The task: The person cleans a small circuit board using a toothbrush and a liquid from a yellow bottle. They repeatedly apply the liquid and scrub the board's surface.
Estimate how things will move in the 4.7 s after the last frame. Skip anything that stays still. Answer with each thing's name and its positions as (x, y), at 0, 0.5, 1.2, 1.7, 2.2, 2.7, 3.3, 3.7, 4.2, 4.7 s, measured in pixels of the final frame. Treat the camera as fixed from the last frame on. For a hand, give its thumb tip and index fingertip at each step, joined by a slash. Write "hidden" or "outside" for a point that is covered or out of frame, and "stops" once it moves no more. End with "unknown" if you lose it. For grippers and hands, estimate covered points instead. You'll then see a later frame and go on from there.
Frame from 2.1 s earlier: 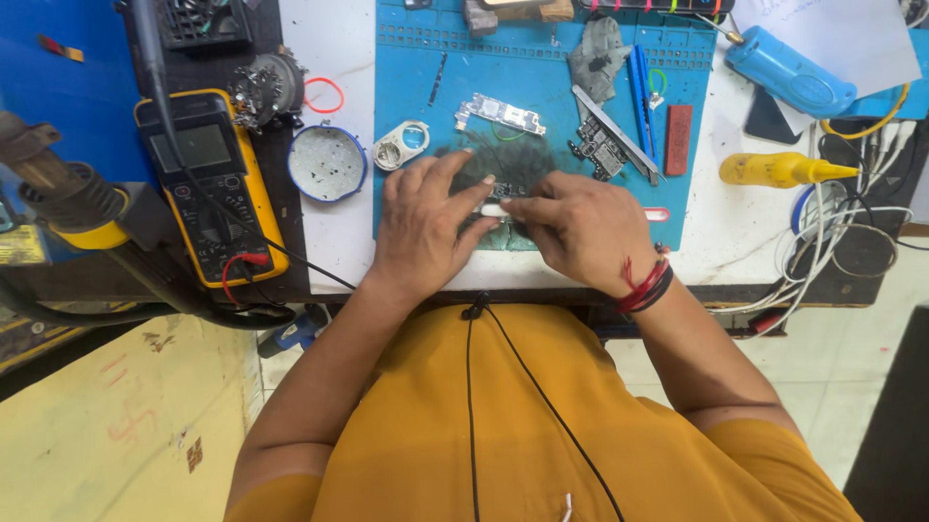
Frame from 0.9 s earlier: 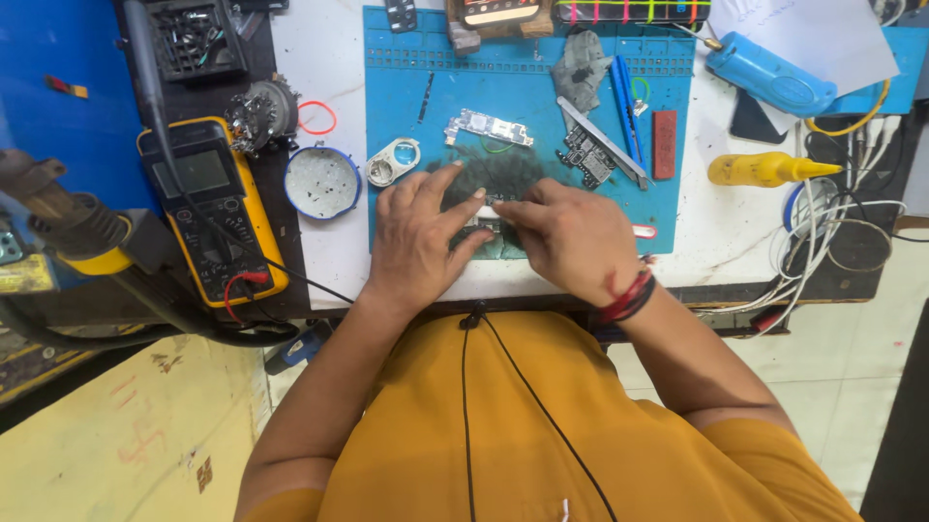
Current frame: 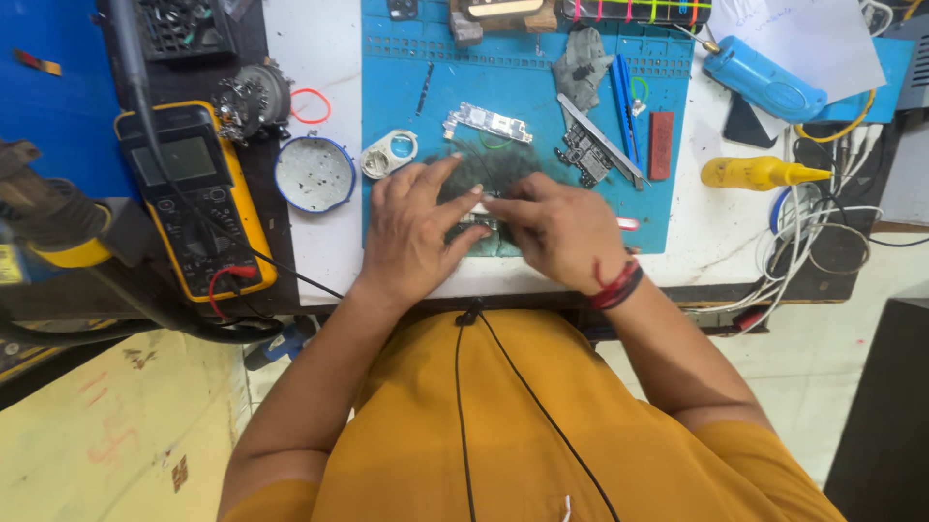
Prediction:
white and red toothbrush: (553, 216) (583, 210) (591, 213) (595, 232) (573, 232) (578, 228) (560, 231) (556, 222) (553, 228) (553, 215)
right hand: (524, 225)/(504, 205) (529, 224)/(506, 204) (525, 222)/(504, 202) (561, 242)/(540, 225) (525, 226)/(512, 212) (522, 222)/(511, 210) (517, 228)/(507, 214) (515, 224)/(503, 213) (505, 227)/(493, 214) (506, 219)/(494, 205)

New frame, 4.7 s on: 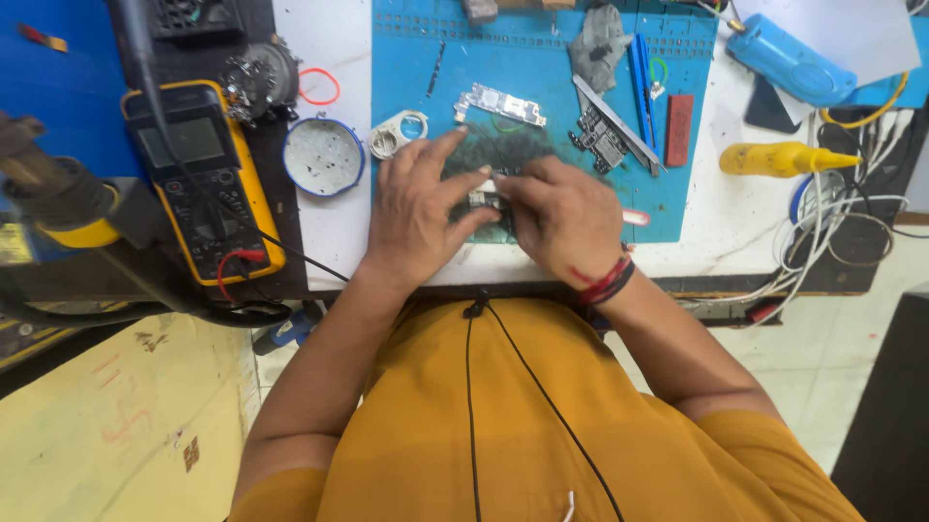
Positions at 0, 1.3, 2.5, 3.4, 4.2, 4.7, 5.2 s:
white and red toothbrush: (563, 203) (581, 204) (641, 171) stops
yellow squeeze bottle: (781, 160) (781, 160) (785, 165) (580, 224) (581, 216) (580, 216) (579, 224)
left hand: (494, 221)/(488, 174) (501, 224)/(491, 182) (504, 231)/(492, 181) (498, 232)/(486, 152) stops
right hand: (516, 205)/(504, 191) (539, 205)/(523, 191) (747, 155)/(789, 139) (580, 243)/(588, 206) (587, 234)/(593, 198) (584, 233)/(592, 197) (583, 242)/(588, 206)

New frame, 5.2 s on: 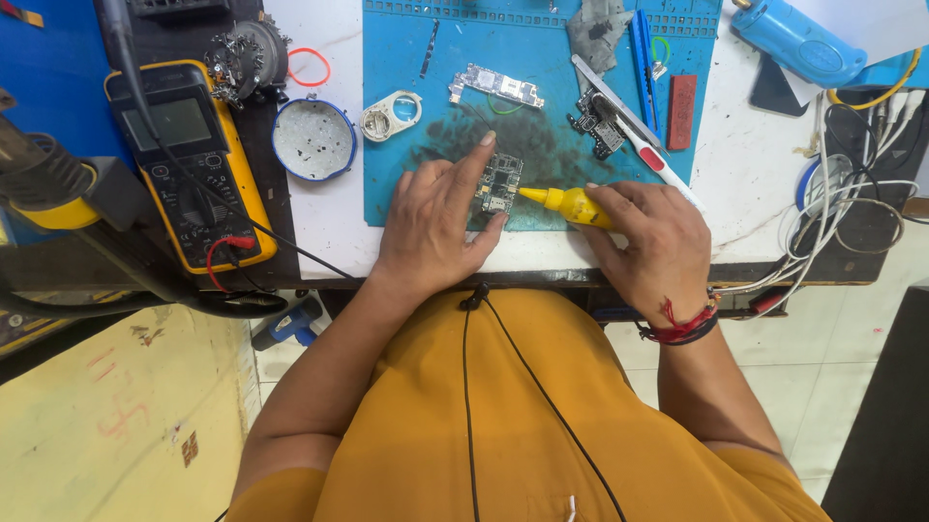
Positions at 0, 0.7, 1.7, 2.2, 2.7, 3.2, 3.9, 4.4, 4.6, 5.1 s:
yellow squeeze bottle: (581, 207) (585, 211) (598, 196) (693, 170) (587, 197) (586, 195) (635, 192) (802, 156) (804, 166) (804, 166)
left hand: (498, 219)/(484, 132) (498, 218)/(485, 134) (499, 217)/(489, 134) (498, 219)/(486, 134) (499, 218)/(488, 135) (499, 219)/(487, 134) (498, 219)/(488, 135) (498, 219)/(487, 134) (500, 220)/(489, 135) (515, 226)/(488, 188)
right hand: (585, 228)/(591, 190) (592, 231)/(596, 195) (594, 217)/(616, 181) (665, 184)/(703, 153) (580, 220)/(591, 174) (578, 216)/(587, 171) (620, 209)/(648, 163) (756, 165)/(818, 143) (769, 172)/(859, 167) (630, 159)/(646, 145)

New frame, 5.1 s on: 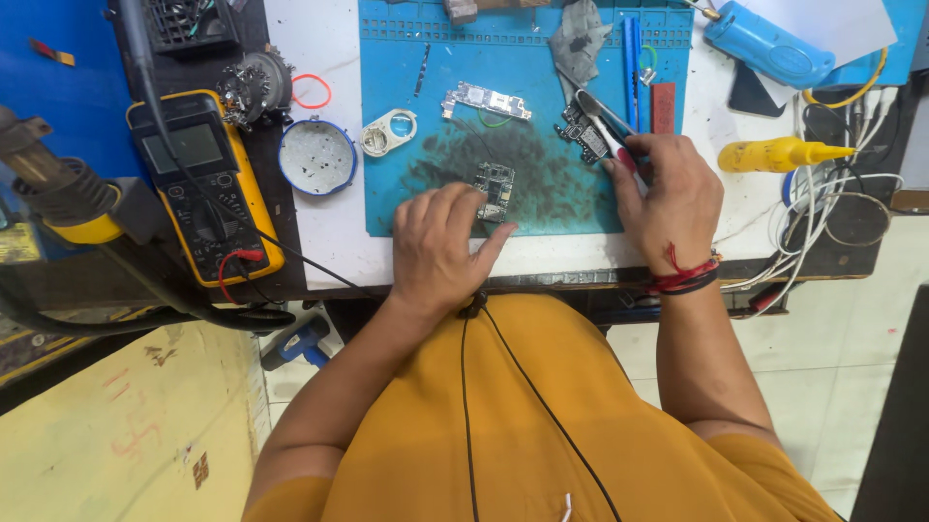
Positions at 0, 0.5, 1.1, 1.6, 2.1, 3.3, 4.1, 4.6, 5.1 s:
white and red toothbrush: (627, 157) (586, 227) (544, 233) (557, 255) (556, 253) (552, 210) (563, 206) (575, 189) (579, 197)
left hand: (508, 229)/(481, 193) (499, 217)/(477, 166) (496, 213)/(486, 174) (496, 213)/(487, 170) (497, 211)/(488, 170) (486, 218)/(491, 175) stops
right hand: (616, 162)/(630, 147) (571, 229)/(563, 197) (541, 247)/(516, 193) (543, 244)/(518, 188) (539, 245)/(517, 191) (537, 208)/(511, 202) (534, 211)/(506, 195) (549, 205)/(521, 195) (563, 208)/(534, 199)

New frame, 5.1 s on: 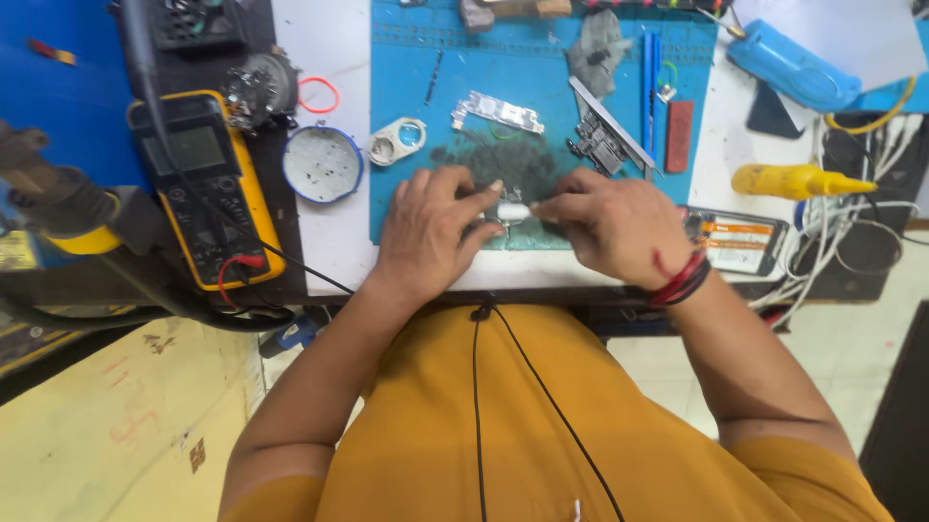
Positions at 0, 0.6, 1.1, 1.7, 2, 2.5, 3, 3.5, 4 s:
white and red toothbrush: (592, 213) (607, 201) (620, 196) (608, 205) (599, 209) (608, 207) (599, 208) (605, 206) (595, 215)

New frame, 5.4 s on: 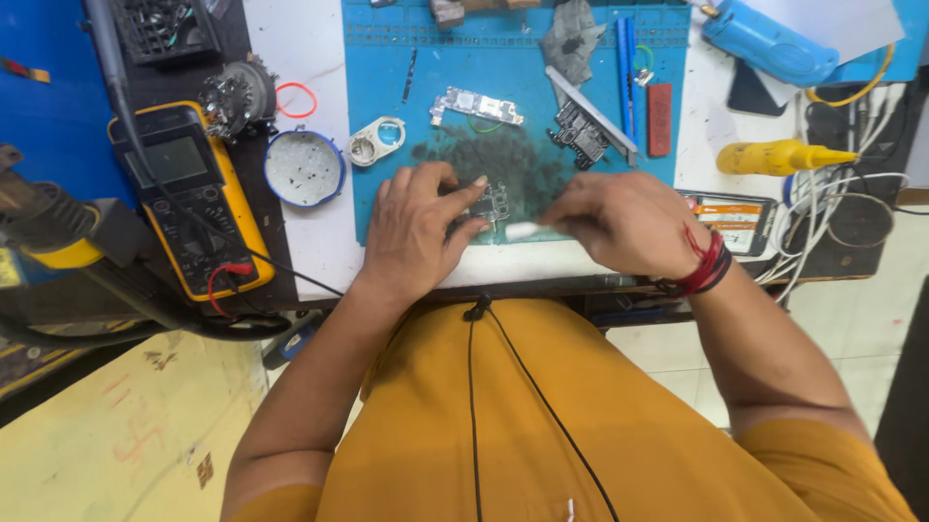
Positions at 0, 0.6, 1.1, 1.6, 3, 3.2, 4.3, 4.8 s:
white and red toothbrush: (599, 216) (569, 237) (556, 224) (575, 242) (555, 282) (558, 295) (864, 174) (638, 233)
yellow squeeze bottle: (778, 158) (778, 158) (778, 158) (778, 158) (778, 158) (778, 158) (794, 154) (580, 224)
left hand: (483, 229)/(481, 184) (484, 225)/(481, 182) (483, 223)/(481, 182) (483, 218)/(481, 176) (530, 251)/(511, 188) (537, 220)/(540, 209) (461, 204)/(464, 192) (543, 271)/(538, 199)
right hand: (562, 223)/(543, 216) (527, 237)/(503, 207) (525, 227)/(500, 203) (527, 216)/(504, 194) (551, 239)/(535, 233) (542, 241)/(531, 238) (790, 149)/(883, 132) (573, 241)/(597, 203)

